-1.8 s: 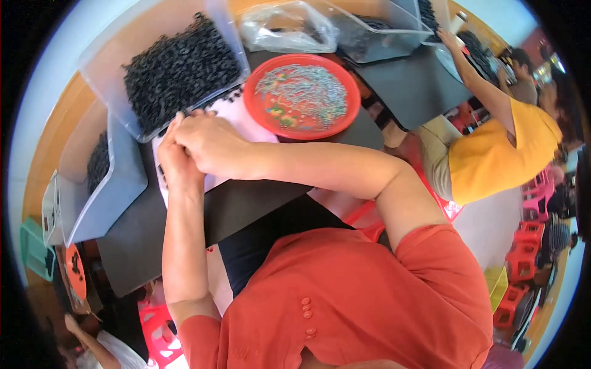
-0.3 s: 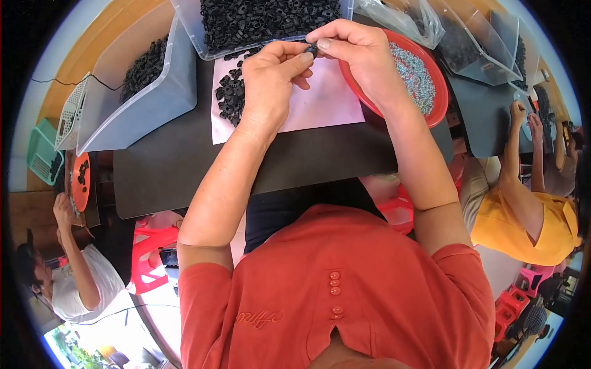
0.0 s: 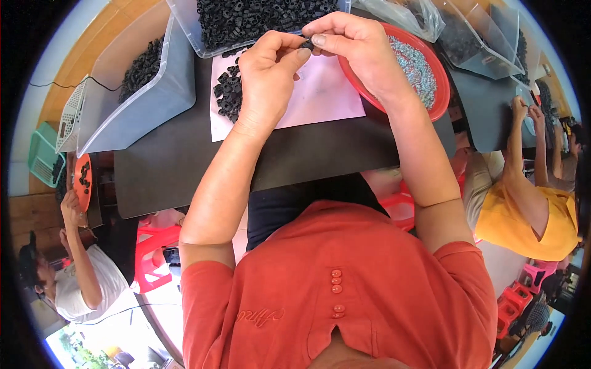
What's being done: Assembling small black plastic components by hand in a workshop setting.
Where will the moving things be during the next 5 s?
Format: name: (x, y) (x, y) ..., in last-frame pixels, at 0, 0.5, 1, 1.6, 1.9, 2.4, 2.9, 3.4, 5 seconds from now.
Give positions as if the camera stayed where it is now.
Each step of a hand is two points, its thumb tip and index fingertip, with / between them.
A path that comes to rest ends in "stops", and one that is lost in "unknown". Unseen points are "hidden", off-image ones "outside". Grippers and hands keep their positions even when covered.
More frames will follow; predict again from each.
left hand: (306, 51)/(306, 45) (307, 50)/(307, 44) (306, 50)/(304, 45) (302, 52)/(302, 49) (303, 54)/(301, 52) (302, 57)/(300, 55) (298, 54)/(294, 50) (300, 45)/(302, 48) (302, 70)/(295, 62)
right hand: (318, 38)/(308, 34) (321, 34)/(309, 35) (320, 33)/(317, 38) (313, 41)/(312, 43) (314, 44)/(309, 42) (310, 53)/(311, 43) (307, 53)/(308, 45) (306, 53)/(307, 37) (332, 25)/(331, 23)

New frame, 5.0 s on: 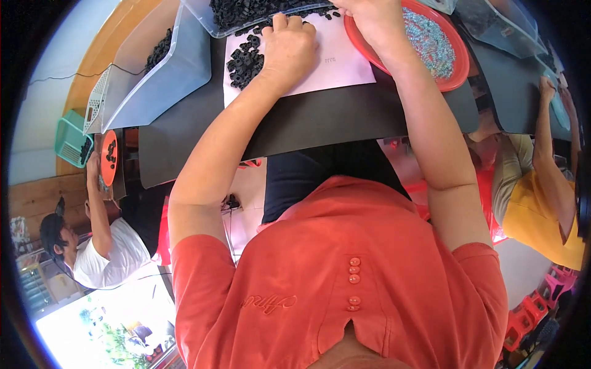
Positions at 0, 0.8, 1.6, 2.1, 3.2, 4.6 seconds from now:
small black plastic component: hidden hidden (280, 25) (292, 14) (301, 23) (265, 12)
left hand: (313, 43)/(306, 37) (253, 27)/(255, 26) (273, 29)/(274, 27) (284, 12)/(297, 13) (291, 24)/(301, 22) (252, 12)/(258, 11)
right hand: outside (309, 6)/(306, 5) (309, 16)/(304, 13) (307, 14)/(303, 10) (309, 18)/(304, 13) (307, 27)/(304, 22)

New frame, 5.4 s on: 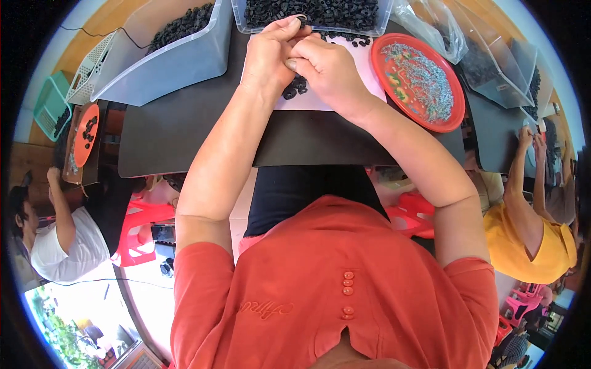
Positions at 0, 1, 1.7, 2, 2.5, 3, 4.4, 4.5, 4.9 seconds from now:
small black plastic component: (302, 21) (330, 39) (333, 42) (330, 42) (325, 40) (333, 49) hidden hidden hidden
left hand: (293, 22)/(299, 22) (327, 41)/(326, 38) (328, 48)/(326, 47) (328, 48)/(326, 46) (322, 44)/(321, 45) (329, 45)/(330, 49) (294, 52)/(293, 42) (295, 55)/(288, 46) (300, 51)/(296, 45)
right hand: (291, 62)/(296, 61) (337, 30)/(339, 41) (338, 43)/(335, 37) (337, 42)/(335, 37) (326, 54)/(333, 42) (326, 54)/(337, 50) (339, 39)/(342, 40) (341, 40)/(342, 41) (336, 44)/(335, 42)

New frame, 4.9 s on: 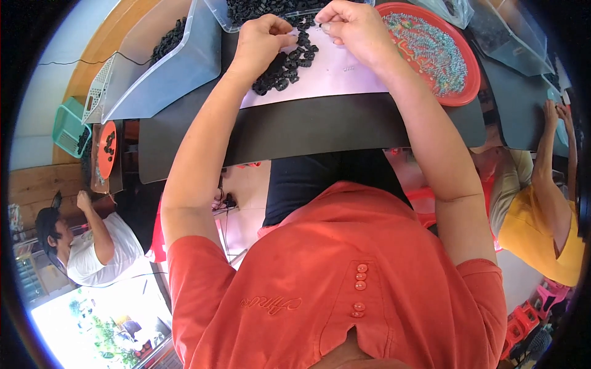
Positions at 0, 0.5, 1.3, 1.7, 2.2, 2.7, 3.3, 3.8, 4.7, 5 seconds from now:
small black plastic component: hidden (310, 31) (286, 21) (290, 23) (299, 29) (307, 30) (307, 32) (305, 37) (306, 35) (303, 32)
left hand: (293, 39)/(288, 33) (308, 35)/(309, 30) (276, 21)/(279, 21) (282, 25)/(285, 24) (297, 31)/(298, 27) (306, 36)/(305, 30) (306, 36)/(306, 34) (307, 42)/(305, 40) (305, 39)/(302, 36) (304, 36)/(302, 32)
right hand: (325, 26)/(324, 23) (322, 26)/(316, 20) (319, 42)/(318, 36) (324, 47)/(321, 40) (320, 38)/(322, 38) (315, 23)/(311, 22) (311, 26)/(311, 26) (312, 31)/(316, 34) (308, 30)/(310, 29) (312, 28)/(305, 25)

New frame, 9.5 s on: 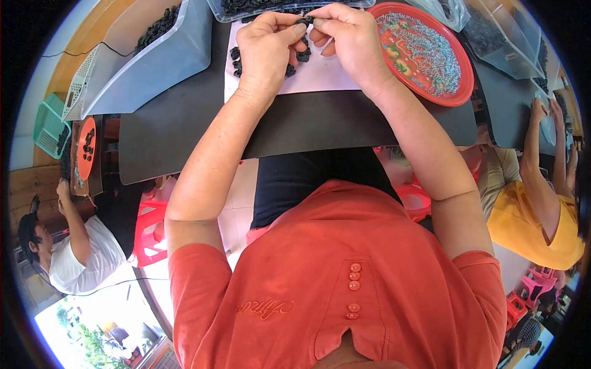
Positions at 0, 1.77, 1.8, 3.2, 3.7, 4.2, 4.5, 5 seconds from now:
right hand: (318, 19)/(308, 22) (313, 26)/(315, 33) (313, 26)/(315, 34) (314, 27)/(310, 27) (316, 20)/(307, 20) (314, 22)/(308, 26) (314, 23)/(306, 24) (317, 29)/(309, 32)

